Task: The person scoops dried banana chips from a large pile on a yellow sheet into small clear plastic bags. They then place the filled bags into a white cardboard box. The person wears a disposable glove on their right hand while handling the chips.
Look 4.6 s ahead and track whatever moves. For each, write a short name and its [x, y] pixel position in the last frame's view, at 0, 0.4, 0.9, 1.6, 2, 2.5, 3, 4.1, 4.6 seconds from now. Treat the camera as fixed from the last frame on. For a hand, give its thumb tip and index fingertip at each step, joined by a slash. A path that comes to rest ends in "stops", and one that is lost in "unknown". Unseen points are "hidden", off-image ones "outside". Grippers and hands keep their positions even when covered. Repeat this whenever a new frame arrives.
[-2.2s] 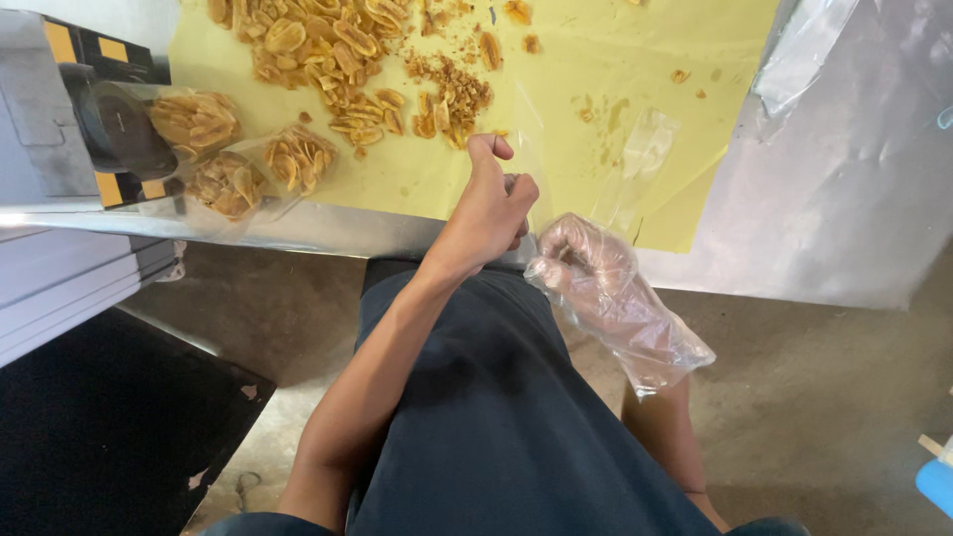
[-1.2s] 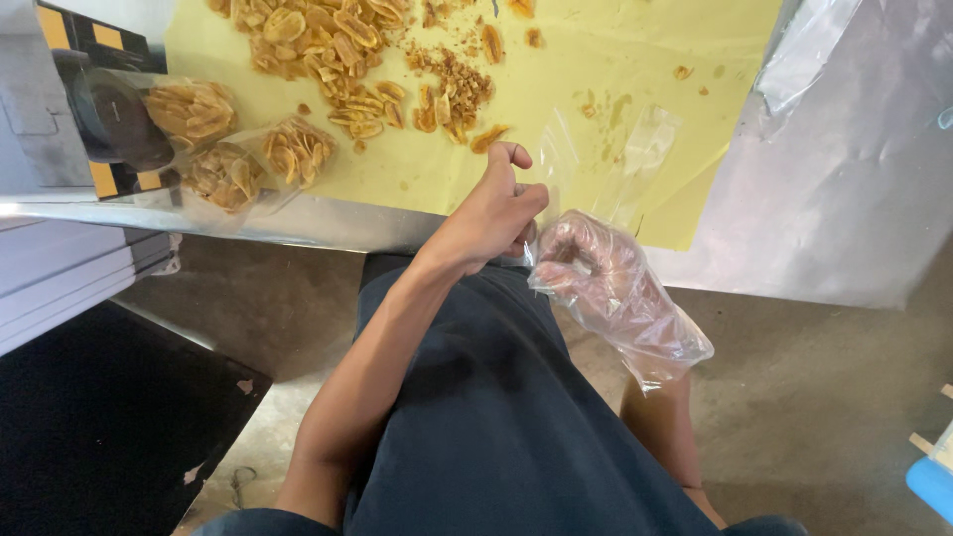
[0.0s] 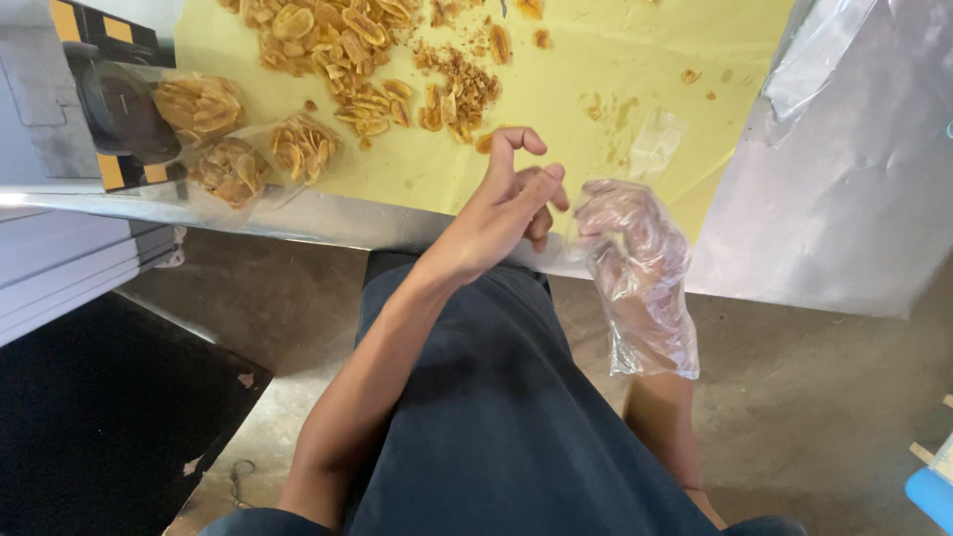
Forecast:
small clear plastic bag: [573, 220] [584, 232] [565, 191] [542, 168] [562, 136] [590, 94] [455, 8] hidden hidden
pile of dried banana chips: [337, 45] [337, 45] [337, 45] [337, 45] [337, 45] [337, 45] [337, 45] [420, 33] [434, 29]
left hand: [559, 178]/[545, 157] [584, 245]/[586, 187] [525, 207]/[525, 190] [530, 216]/[544, 146] [563, 236]/[588, 175] [558, 218]/[593, 151] [463, 103]/[453, 26] unknown
right hand: [568, 227]/[582, 224] [584, 225]/[599, 225] [594, 210]/[600, 207] [564, 219]/[557, 180] [593, 172]/[598, 124] [579, 103]/[594, 65] outside outside outside

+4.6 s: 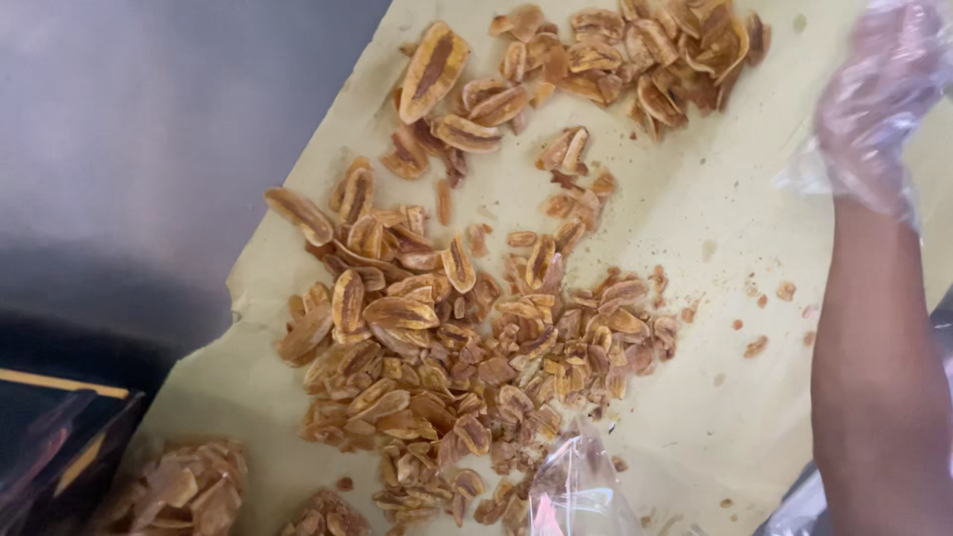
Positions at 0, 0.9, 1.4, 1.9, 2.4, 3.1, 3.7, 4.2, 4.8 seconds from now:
small clear plastic bag: hidden [537, 483] outside outside outside outside outside outside outside
pile of dried banana chips: [454, 350] [440, 304] [409, 279] [433, 321] stops
right hand: [874, 8]/[858, 6] [618, 328]/[604, 295] [517, 411]/[531, 337] [708, 468]/[729, 417] outside/[771, 519] outside [519, 432]/[561, 386] [630, 428]/[651, 414] outside

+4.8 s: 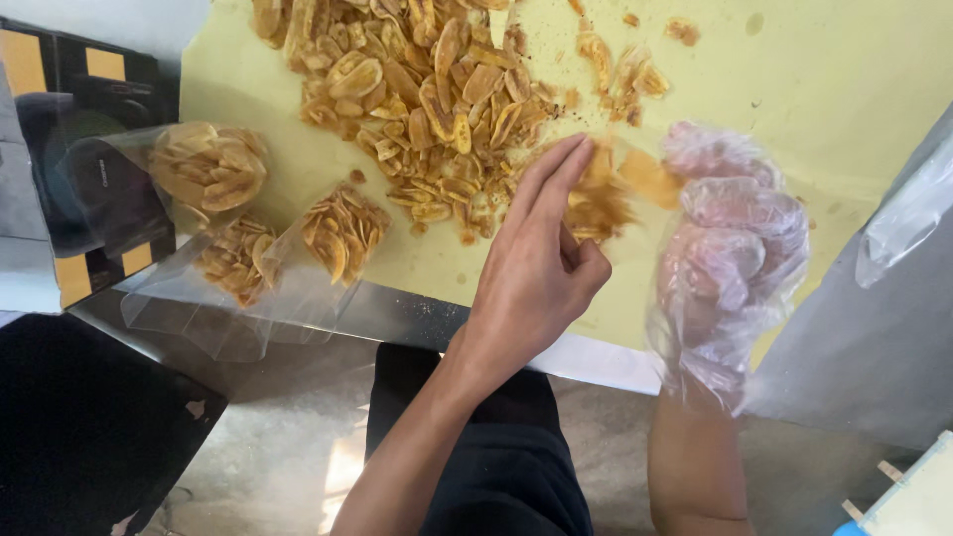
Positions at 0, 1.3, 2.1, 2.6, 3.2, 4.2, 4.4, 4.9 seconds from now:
small clear plastic bag: [593, 197] [529, 363] [556, 338] [560, 331] [552, 327] [424, 394] [353, 368] [424, 436]
left hand: [584, 257]/[581, 148] [504, 393]/[520, 354] [537, 383]/[538, 319] [549, 360]/[542, 292] [541, 361]/[534, 287] [402, 418]/[390, 368] [350, 401]/[320, 363] [459, 458]/[443, 425]
right hand: [684, 251]/[713, 213] [573, 377]/[582, 372] [546, 234]/[566, 200] [655, 279]/[670, 265] [591, 349]/[607, 320] [614, 375]/[615, 367] [660, 353]/[667, 344] [655, 293]/[705, 308]

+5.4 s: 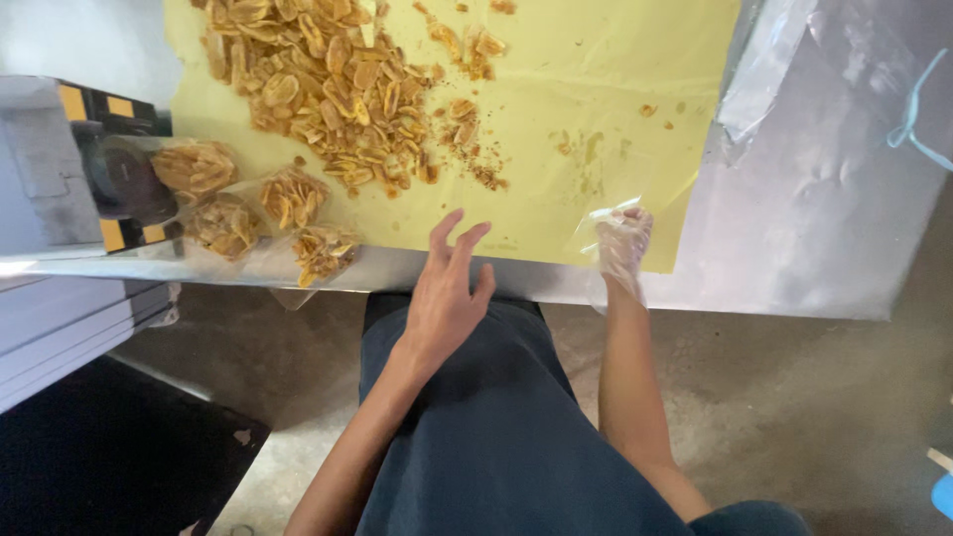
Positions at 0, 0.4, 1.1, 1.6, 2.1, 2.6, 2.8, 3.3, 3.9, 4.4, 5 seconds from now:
small clear plastic bag: [614, 220] [556, 211] [528, 287] [524, 296] [540, 295] [524, 284] [532, 293] [520, 264] [544, 292] [562, 263] [553, 234]
left hand: [486, 266]/[482, 222] [523, 239]/[529, 232] [515, 278]/[522, 283] [497, 234]/[514, 219] [522, 280]/[535, 262] [519, 235]/[505, 211] [530, 243]/[520, 194] [501, 192]/[479, 162] [568, 311]/[533, 232] [514, 242]/[503, 235] [512, 247]/[522, 244]
right hand: [598, 211]/[623, 204] [562, 261]/[591, 231] [540, 276]/[571, 221] [529, 276]/[555, 225] [552, 273]/[578, 220] [540, 269]/[558, 221] [525, 279]/[538, 248] [559, 289]/[560, 310] [583, 251]/[567, 246] [570, 256]/[549, 271] [566, 248]/[542, 262]

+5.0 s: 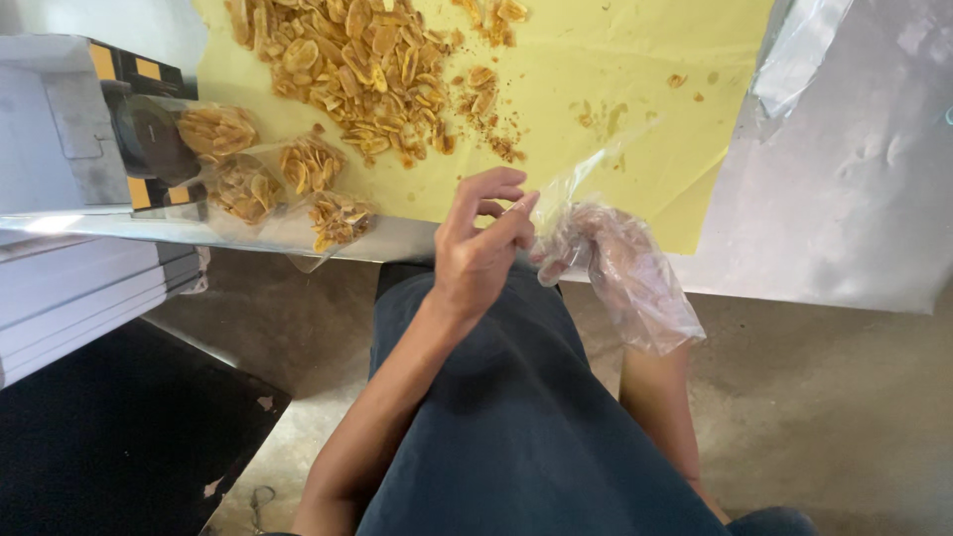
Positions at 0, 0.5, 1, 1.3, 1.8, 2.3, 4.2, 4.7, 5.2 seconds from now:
small clear plastic bag: [573, 186] [570, 198] [527, 164] [561, 186] [528, 156] [623, 188] [592, 279] [569, 251] [620, 278]
pile of dried banana chips: [351, 67] [351, 67] [351, 67] [351, 67] [351, 67] [351, 67] outside [367, 28] [379, 33]
left hand: [531, 215]/[542, 210] [518, 228]/[548, 186] [507, 212]/[522, 146] [547, 225]/[587, 161] [554, 250]/[588, 203] [585, 293]/[618, 283] [625, 293]/[632, 264] [576, 291]/[581, 256] [655, 296]/[662, 273]
right hand: [587, 217]/[561, 233] [585, 206]/[561, 220] [545, 241]/[531, 218] [551, 218]/[556, 175] [584, 164]/[553, 131] [621, 112]/[597, 93] [369, 47]/[362, 35] [456, 71]/[438, 50] unknown

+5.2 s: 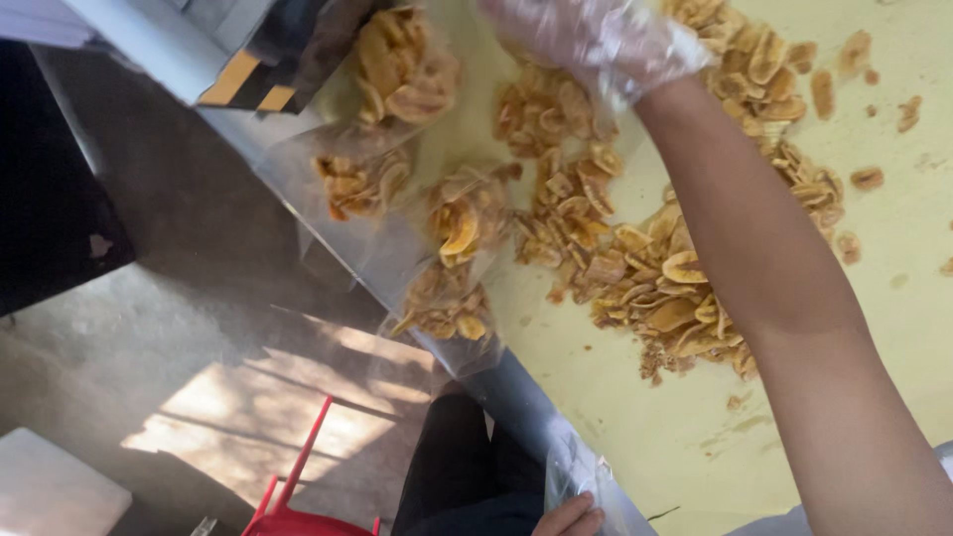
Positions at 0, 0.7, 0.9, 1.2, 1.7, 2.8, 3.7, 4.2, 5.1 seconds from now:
small clear plastic bag: [578, 476] [593, 495] [591, 495] [651, 490] [759, 411] [781, 392] [802, 403] [794, 399] [751, 387]
pile of dried banana chips: [745, 254] [736, 275] [783, 285] [842, 308] [891, 353] stops
left hand: [594, 527]/[616, 514] outside/[592, 515] outside/[592, 514] [599, 532]/[642, 495] [727, 435]/[776, 364] [756, 432]/[806, 353] [763, 437]/[827, 374] [764, 432]/[821, 361] [723, 420]/[771, 346]

